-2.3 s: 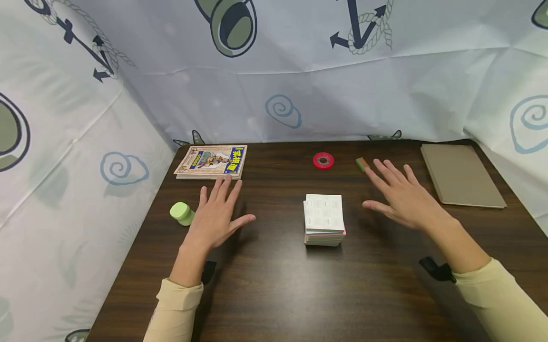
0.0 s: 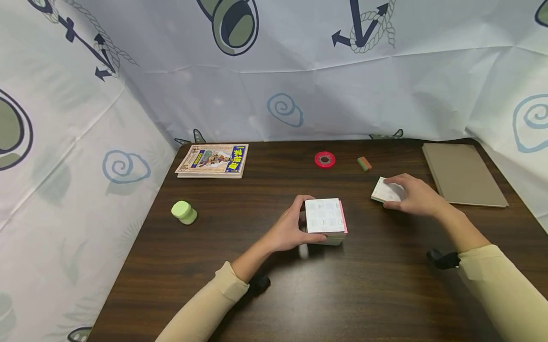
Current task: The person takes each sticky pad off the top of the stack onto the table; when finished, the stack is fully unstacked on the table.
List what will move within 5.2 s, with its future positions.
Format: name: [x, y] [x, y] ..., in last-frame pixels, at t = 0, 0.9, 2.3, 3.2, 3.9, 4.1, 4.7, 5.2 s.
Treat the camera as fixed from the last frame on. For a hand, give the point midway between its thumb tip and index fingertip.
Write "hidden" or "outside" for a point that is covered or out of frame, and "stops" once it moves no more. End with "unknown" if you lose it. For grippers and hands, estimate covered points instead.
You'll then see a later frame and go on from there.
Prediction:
pale blue printed sticky pad: [324, 216] [324, 216] [324, 217] [351, 185] stops
right hand: [376, 191] [350, 189] [315, 223] [340, 189] [341, 190] [340, 188] [324, 206] [315, 223]

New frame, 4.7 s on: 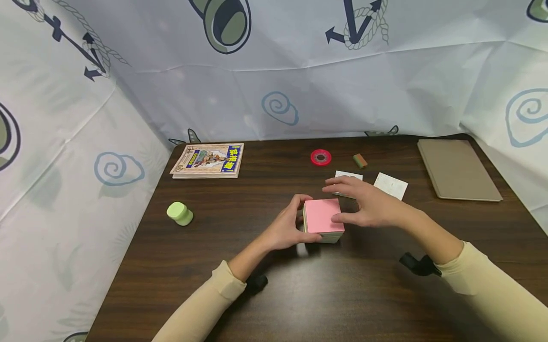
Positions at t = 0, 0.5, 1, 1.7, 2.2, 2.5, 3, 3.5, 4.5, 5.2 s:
pink sticky pad: [324, 216] [323, 216] [333, 215] [421, 212] [423, 212] stops
white printed sticky pad: hidden hidden [321, 218] [321, 218] [321, 218] [321, 218] [321, 218] [321, 220] [342, 212] [419, 243]
right hand: [320, 205] [312, 222] [320, 219] [406, 215] [409, 215] [408, 214] [359, 215] [313, 226] [331, 220] [401, 248]

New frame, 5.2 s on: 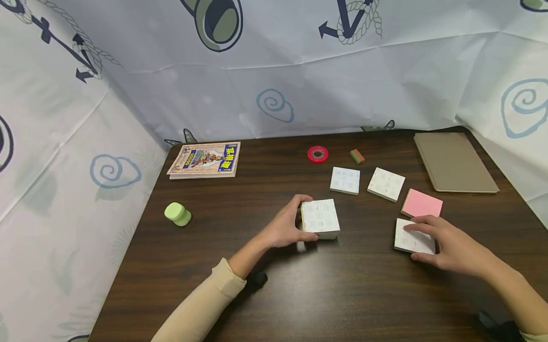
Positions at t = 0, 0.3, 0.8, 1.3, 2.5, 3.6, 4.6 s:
pale green printed sticky pad: [320, 216] [320, 216] [320, 216] [320, 216] [338, 212] [365, 219] [367, 221]
right hand: [399, 242] [401, 245] [393, 234] [322, 224] [326, 218] [353, 223] [309, 228]

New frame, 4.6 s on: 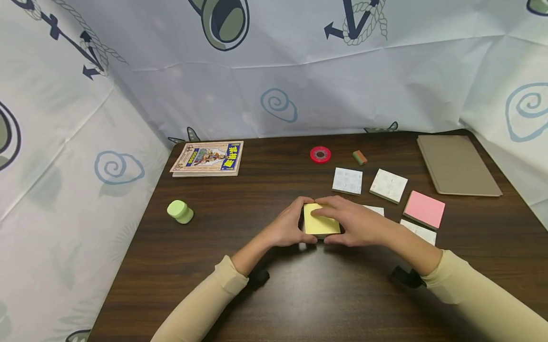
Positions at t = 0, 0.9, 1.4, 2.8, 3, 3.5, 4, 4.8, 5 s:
yellow sticky pad: [321, 219] [345, 206] [385, 163] [393, 160] stops
yellow sticky pad: hidden [321, 220] [321, 220] [321, 220] [321, 220] [321, 220] [321, 221] [357, 211] [405, 208]
right hand: [311, 227] [334, 211] [374, 166] [383, 157] [382, 152] [331, 190] [310, 228] [345, 219] [390, 215]

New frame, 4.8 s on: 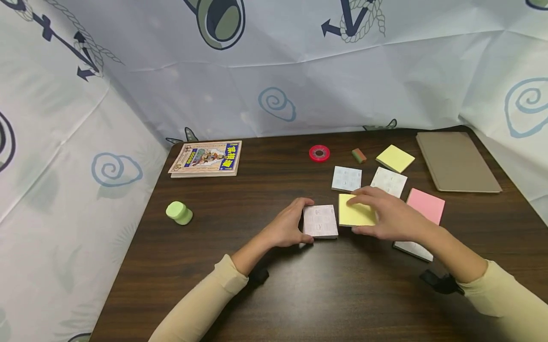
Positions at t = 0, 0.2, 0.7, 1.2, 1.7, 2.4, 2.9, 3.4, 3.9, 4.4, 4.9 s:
yellow sticky pad: [356, 211] [405, 207] [474, 224] stops
pale pink printed sticky pad: [320, 220] [320, 220] [320, 220] [320, 220] [320, 220] [320, 222] [333, 216] [324, 183] [310, 174] [308, 178] [309, 180]
right hand: [344, 218] [390, 214] [457, 229] [454, 228] [382, 222] [313, 231] [327, 224] [317, 192] [303, 181] [301, 185] [308, 189]

